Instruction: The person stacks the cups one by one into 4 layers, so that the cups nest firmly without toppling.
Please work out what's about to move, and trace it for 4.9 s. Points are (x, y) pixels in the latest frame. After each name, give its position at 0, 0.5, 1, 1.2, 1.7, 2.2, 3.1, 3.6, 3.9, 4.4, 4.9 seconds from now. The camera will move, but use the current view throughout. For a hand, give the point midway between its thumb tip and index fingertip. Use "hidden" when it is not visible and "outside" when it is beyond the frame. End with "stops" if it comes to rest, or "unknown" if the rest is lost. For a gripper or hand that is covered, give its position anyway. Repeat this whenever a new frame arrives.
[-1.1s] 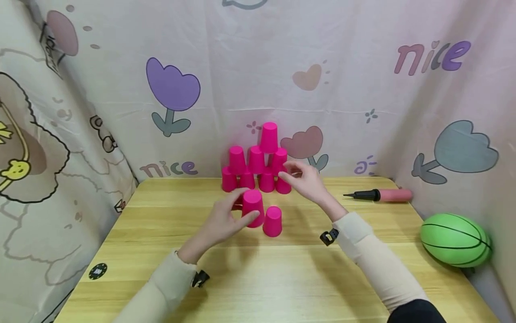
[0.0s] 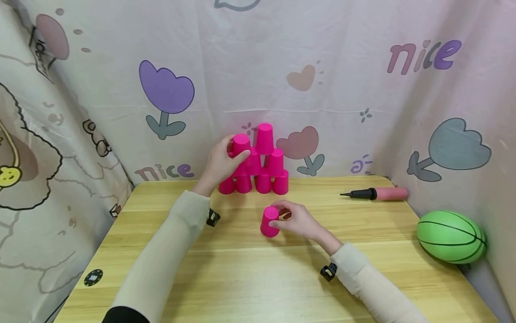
pink plastic cup: (241, 151) (241, 141) stops
pink plastic cup: (270, 222) (271, 222) (271, 221) (271, 222) (271, 222) (271, 223) (273, 213) (269, 167) (264, 137) (255, 115) (255, 111)
left hand: (239, 144) (236, 135) (236, 132) (237, 132) (233, 128) (210, 155) (216, 170) stops
right hand: (265, 217) (266, 219) (267, 219) (267, 219) (267, 219) (265, 221) (269, 211) (266, 163) (259, 131) (250, 108) (249, 101)

